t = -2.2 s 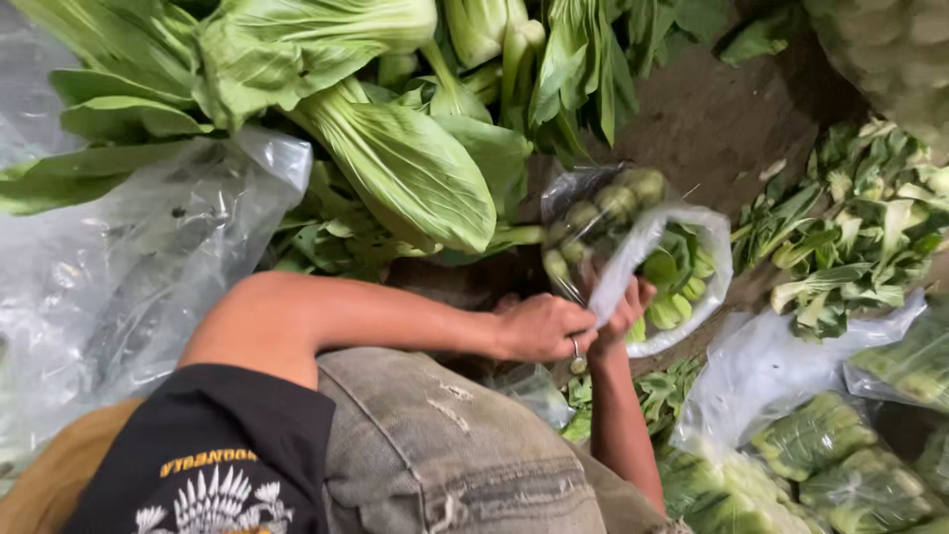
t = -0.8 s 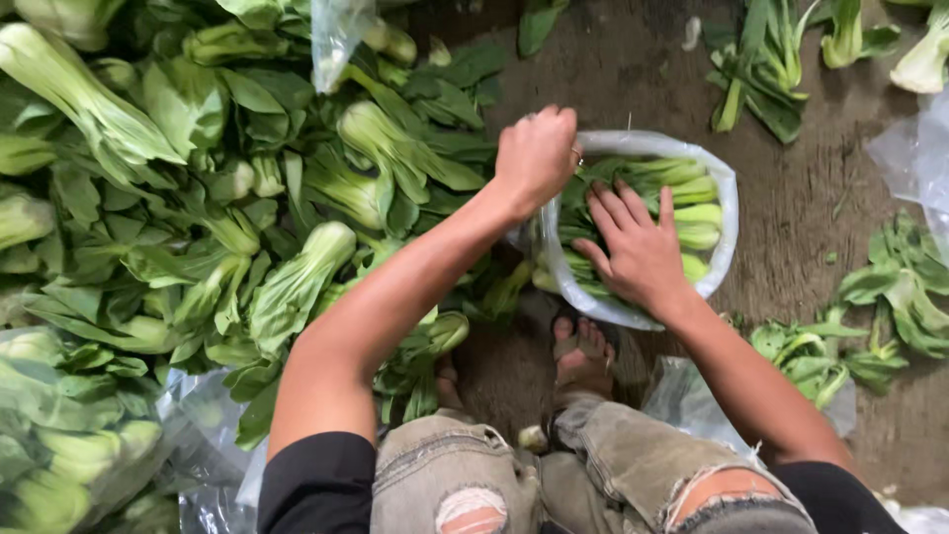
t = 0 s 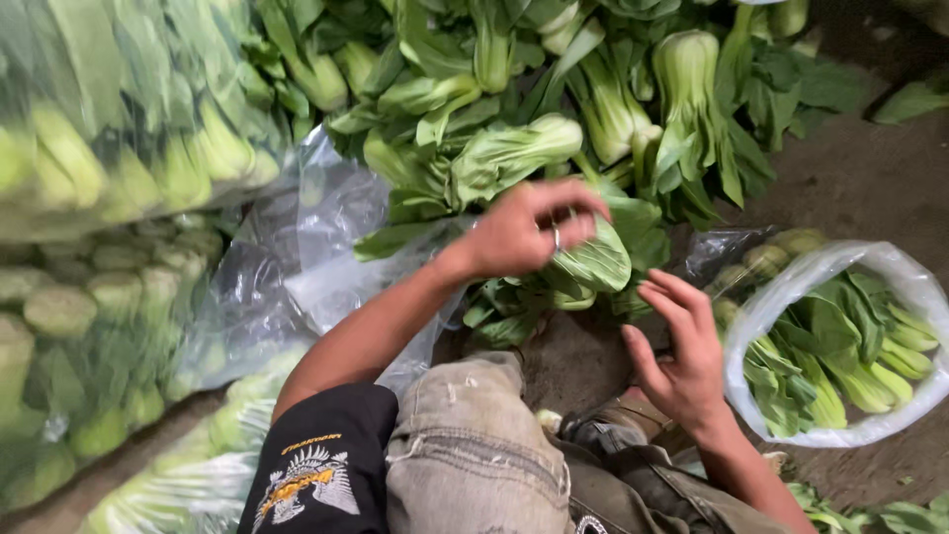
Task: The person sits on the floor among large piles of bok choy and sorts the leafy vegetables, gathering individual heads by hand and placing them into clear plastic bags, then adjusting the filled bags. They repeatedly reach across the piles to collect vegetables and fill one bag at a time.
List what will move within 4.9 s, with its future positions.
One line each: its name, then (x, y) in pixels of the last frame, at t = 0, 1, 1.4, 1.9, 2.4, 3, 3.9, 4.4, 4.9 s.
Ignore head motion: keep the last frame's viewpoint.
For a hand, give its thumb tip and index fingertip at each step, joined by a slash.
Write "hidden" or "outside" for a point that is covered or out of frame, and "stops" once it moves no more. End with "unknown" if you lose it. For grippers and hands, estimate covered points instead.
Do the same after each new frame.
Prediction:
small slender bok choy head: hidden (492, 36) (437, 48) (313, 75) (406, 147) (542, 139) (524, 135) (630, 266) (642, 237)
medium bok choy head with pale base: hidden hidden hidden hidden hidden hidden hidden outside (814, 274)
large broad-leaved bok choy head: (691, 104) (691, 104) (691, 104) (691, 104) (694, 115) (698, 128) (740, 142) stops
large pale-stemmed bok choy head: (494, 37) (494, 37) (494, 37) (494, 37) outside (870, 65) (794, 74) stops
left hand: (584, 231)/(598, 217) (504, 63)/(486, 29) (494, 76)/(483, 13) (324, 107)/(270, 48) (445, 161)/(434, 113) (520, 164)/(547, 94) (580, 166)/(573, 108) (658, 307)/(666, 267) (680, 284)/(685, 213)
right hand: (628, 327)/(645, 289) (623, 316)/(630, 288) (615, 293)/(626, 252) (606, 140)/(599, 99) (587, 29)/(579, 13) outside/(944, 77) (842, 207)/(870, 149) outside (740, 287)/(852, 207)

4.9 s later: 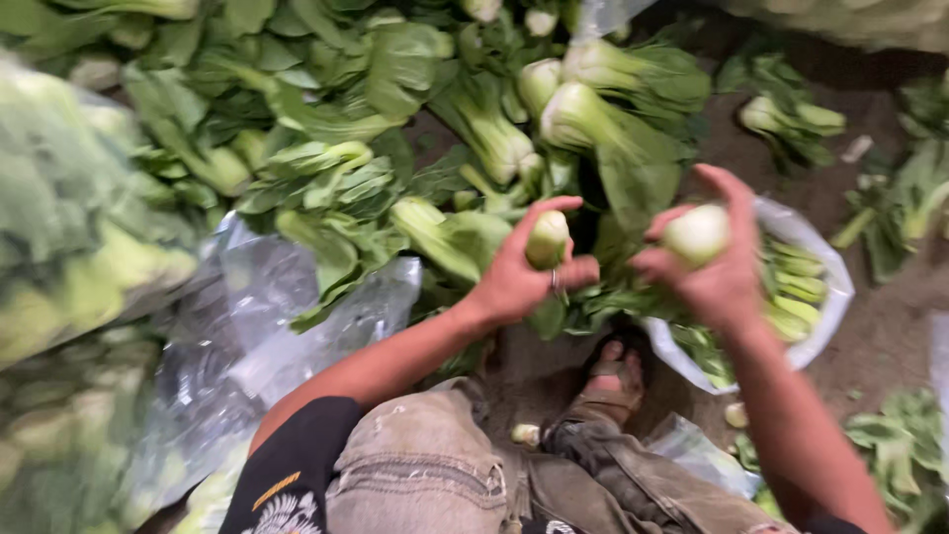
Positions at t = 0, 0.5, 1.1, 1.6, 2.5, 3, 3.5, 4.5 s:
small slender bok choy head: (547, 240) (559, 254) (592, 269) (629, 266) (636, 276) (639, 280) (640, 288) (622, 310)
medium bok choy head with pale base: (694, 236) (665, 275) (637, 264) (662, 254) (672, 236) (627, 256) (638, 257) (630, 263)
bok choy head with round white base: (479, 7) (479, 7) (479, 7) (479, 7) (479, 7) (489, 2) outside (579, 283)
left hand: (588, 274)/(579, 210) (526, 227)/(582, 205) (550, 260)/(598, 215) (593, 287)/(619, 213) (613, 285)/(650, 233) (514, 23)/outside (444, 6)/outside (565, 288)/(602, 192)
right hand: (641, 263)/(705, 173) (640, 287)/(668, 239) (566, 303)/(675, 216) (601, 278)/(693, 218) (668, 251)/(651, 224) (591, 293)/(616, 233) (590, 300)/(631, 228) (540, 324)/(645, 222)

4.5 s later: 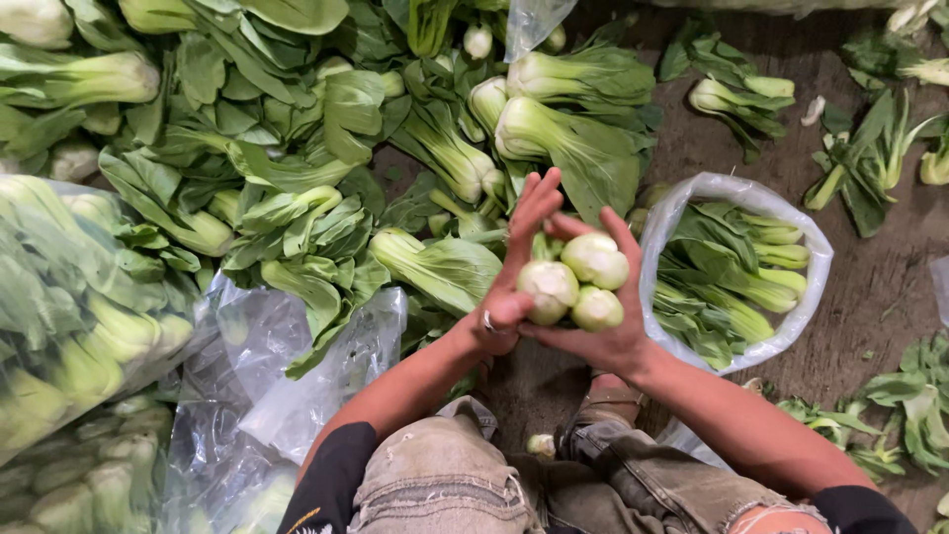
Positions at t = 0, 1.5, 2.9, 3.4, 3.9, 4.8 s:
small slender bok choy head: (596, 309) (648, 296) (668, 284) (633, 293) (645, 291) (630, 291)
medium bok choy head with pale base: (596, 261) (623, 264) (641, 255) (610, 266) (623, 260) (609, 262)
bok choy head with round white base: (546, 289) (566, 243) (588, 243) (564, 253) (578, 240) (565, 243)
left hand: (532, 296)/(556, 197) (590, 267)/(580, 204) (418, 88)/(422, 72) (404, 123)/(377, 72) (394, 161)/(377, 93) (369, 179)/(364, 159)
right hand: (525, 334)/(605, 218) (602, 306)/(599, 270) (600, 286)/(598, 264) (574, 298)/(579, 272) (579, 289)/(595, 247) (570, 289)/(586, 248)

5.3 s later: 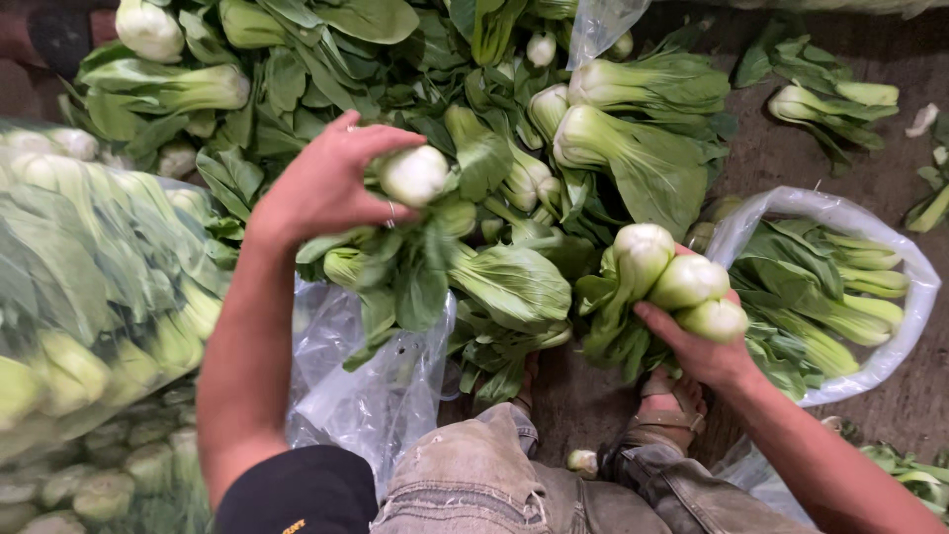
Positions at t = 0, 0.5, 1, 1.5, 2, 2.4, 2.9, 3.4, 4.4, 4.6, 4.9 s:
small slender bok choy head: (716, 320) (753, 335) (580, 436) (697, 337) (709, 322) (709, 313) (727, 347) (691, 365) (620, 383) (630, 390) (638, 410)
medium bok choy head with pale base: (690, 282) (733, 287) (548, 411) (659, 314) (672, 299) (670, 291) (691, 311) (666, 317) (621, 325) (625, 335) (663, 374)
bok choy head with round white base: (642, 254) (682, 254) (516, 403) (609, 304) (625, 290) (625, 284) (637, 292) (615, 276) (604, 275) (613, 281) (669, 316)
small bok choy head with white base: hidden hidden hidden hidden (356, 167) (355, 165) (360, 140) (565, 226) (579, 229) (595, 236) (652, 260)
large bok choy head with thick bulb: (415, 193) (425, 121) (277, 190) (362, 158) hidden hidden hidden hidden hidden hidden hidden
left hand: (402, 218)/(417, 141) (347, 133)/(257, 48) (226, 141)/(266, 104) (353, 137)/(308, 106) (405, 261)/(402, 215) (382, 184)/(393, 177) (382, 159)/(346, 127) (579, 266)/(566, 180) (598, 365)/(557, 204) (597, 365)/(576, 208) (582, 311)/(620, 205)
right hand: (636, 309)/(655, 248) (668, 305)/(697, 245) (551, 449)/(525, 378) (624, 348)/(617, 306) (637, 333)/(621, 306) (639, 326)/(617, 301) (644, 341)/(652, 282) (613, 336)/(644, 258) (572, 375)/(622, 250) (576, 385)/(644, 235) (578, 363)/(664, 244)

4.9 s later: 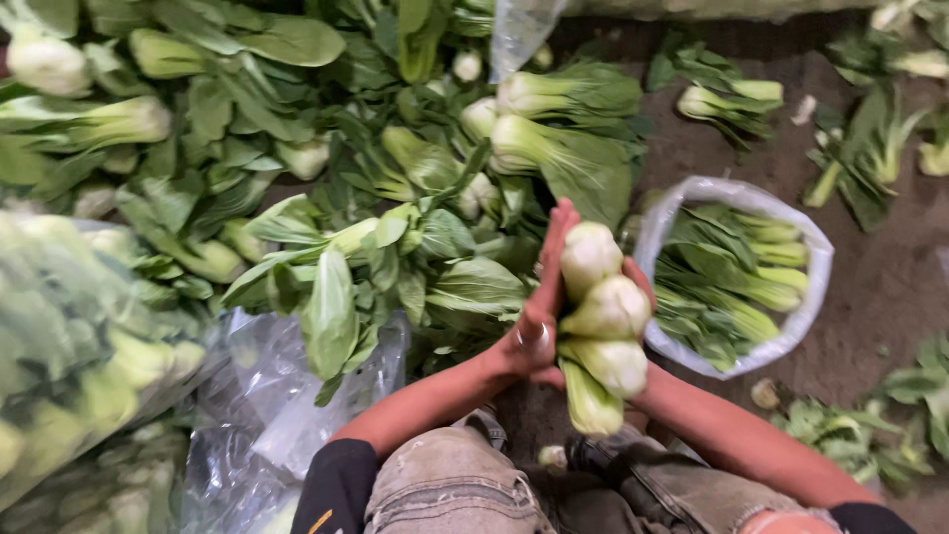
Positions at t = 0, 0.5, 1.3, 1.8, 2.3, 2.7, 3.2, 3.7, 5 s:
clear plastic bag with rolled rim, holding bok choy: (730, 274) (730, 274) (722, 286) (712, 280) (714, 280) (705, 289) (716, 276) (721, 271) (710, 245)
small slender bok choy head: (593, 403) (880, 417) (635, 322) (654, 302) (639, 321) hidden hidden hidden hidden
medium bok choy head with pale base: (612, 365) (866, 353) (630, 294) (648, 271) (637, 293) hidden hidden hidden hidden
bok choy head with round white base: (611, 309) (830, 292) (703, 257) (652, 243) (657, 264) hidden hidden hidden hidden
small bok choy head with white base: (589, 257) (775, 253) hidden hidden hidden hidden hidden hidden hidden
left hand: (529, 313)/(556, 207) (623, 233)/(608, 221) (639, 236)/(643, 221) (617, 287)/(615, 308) (608, 299)/(610, 315) (595, 311)/(590, 334) (606, 292)/(590, 292) (676, 294)/(673, 263) (731, 269)/(693, 228)
right hand: (533, 364)/(600, 240) (782, 367)/(794, 249) (661, 302)/(644, 238) (657, 316)/(656, 215) (638, 340)/(646, 304) (609, 346)/(621, 331) (644, 340)/(641, 305) (693, 270)/(683, 252) (741, 264)/(776, 220)

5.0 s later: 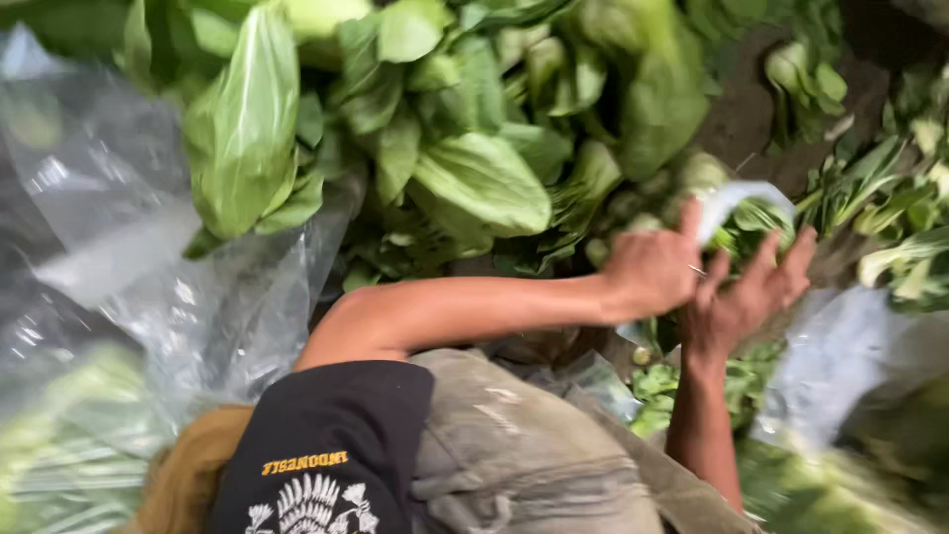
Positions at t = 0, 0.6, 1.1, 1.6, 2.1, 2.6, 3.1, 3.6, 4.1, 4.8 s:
clear plastic bag with rolled rim, holding bok choy: (704, 223) (727, 236) (719, 229) (721, 235) (731, 243) (723, 258) (712, 265) (704, 272) (725, 283) (721, 265)
left hand: (704, 252)/(691, 195) (774, 292)/(795, 238) (765, 286)/(790, 220) (705, 331)/(666, 301) (721, 339)/(699, 338) (667, 286)/(637, 277) (687, 182)/(679, 168) (706, 165)/(701, 150) (720, 181)/(759, 151) (603, 329)/(626, 323)
right hand: (714, 251)/(769, 225) (706, 285)/(752, 267) (720, 274)/(769, 256) (723, 258)/(798, 241) (687, 277)/(718, 255) (849, 317)/(860, 304) (674, 240)/(700, 210) (622, 236)/(642, 204) (679, 252)/(744, 230) (671, 260)/(729, 233)

